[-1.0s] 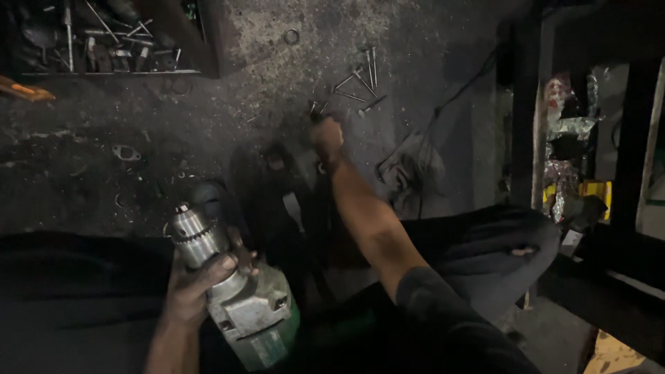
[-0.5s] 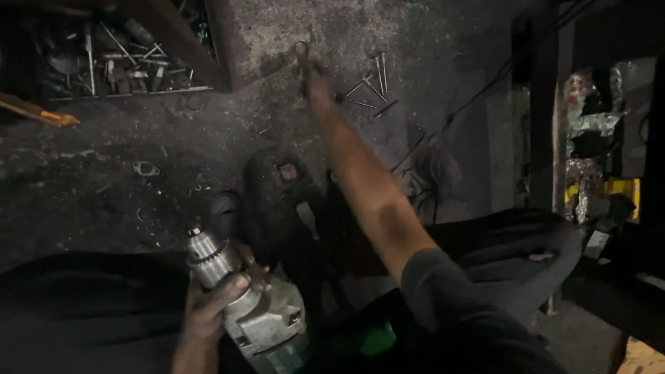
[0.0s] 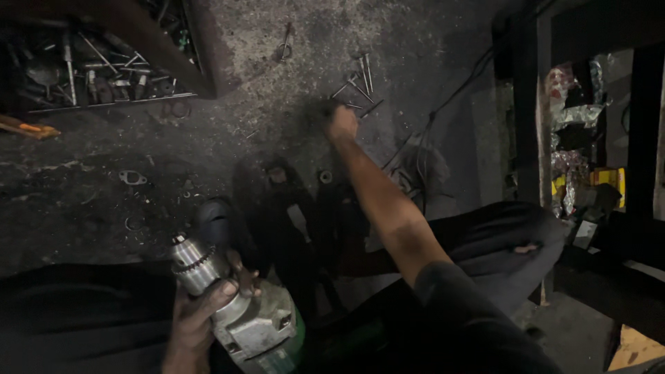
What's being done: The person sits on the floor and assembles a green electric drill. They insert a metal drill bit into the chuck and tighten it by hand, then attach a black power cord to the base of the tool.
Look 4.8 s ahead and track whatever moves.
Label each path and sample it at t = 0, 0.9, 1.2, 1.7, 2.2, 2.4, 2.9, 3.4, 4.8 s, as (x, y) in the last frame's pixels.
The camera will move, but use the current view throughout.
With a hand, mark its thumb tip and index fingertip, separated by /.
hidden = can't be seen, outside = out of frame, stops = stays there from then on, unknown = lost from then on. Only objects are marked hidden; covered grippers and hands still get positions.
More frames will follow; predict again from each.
green electric drill: (253, 317) (252, 317) (275, 297) (404, 190) (383, 221) stops
left hand: (233, 285)/(236, 259) (235, 263)/(235, 245) (224, 234)/(236, 225) (256, 312)/(248, 262) (265, 361)/(249, 305) outside/(110, 355) outside/(9, 260) outside/(261, 330) outside/(174, 359)
right hand: (326, 113)/(331, 105) (321, 173)/(323, 141) (375, 371)/(343, 322) (403, 230)/(399, 216) (487, 315)/(515, 298) (449, 351)/(496, 308) (507, 212)/(519, 210) (556, 209)/(527, 208) unknown

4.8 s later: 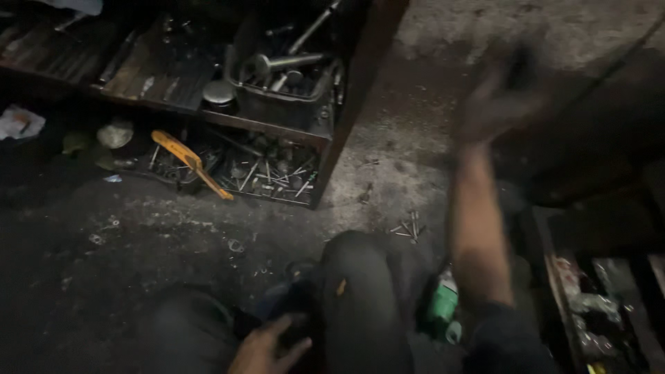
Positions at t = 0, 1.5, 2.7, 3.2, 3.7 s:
left hand: (309, 338)/(303, 308) (331, 331)/(330, 323) (321, 359)/(310, 348) (295, 302)/(287, 287) (166, 327)/(160, 324)
right hand: (468, 81)/(489, 67) (410, 305)/(392, 295) (457, 324)/(472, 297) (438, 318)/(452, 281) (320, 347)/(298, 307)

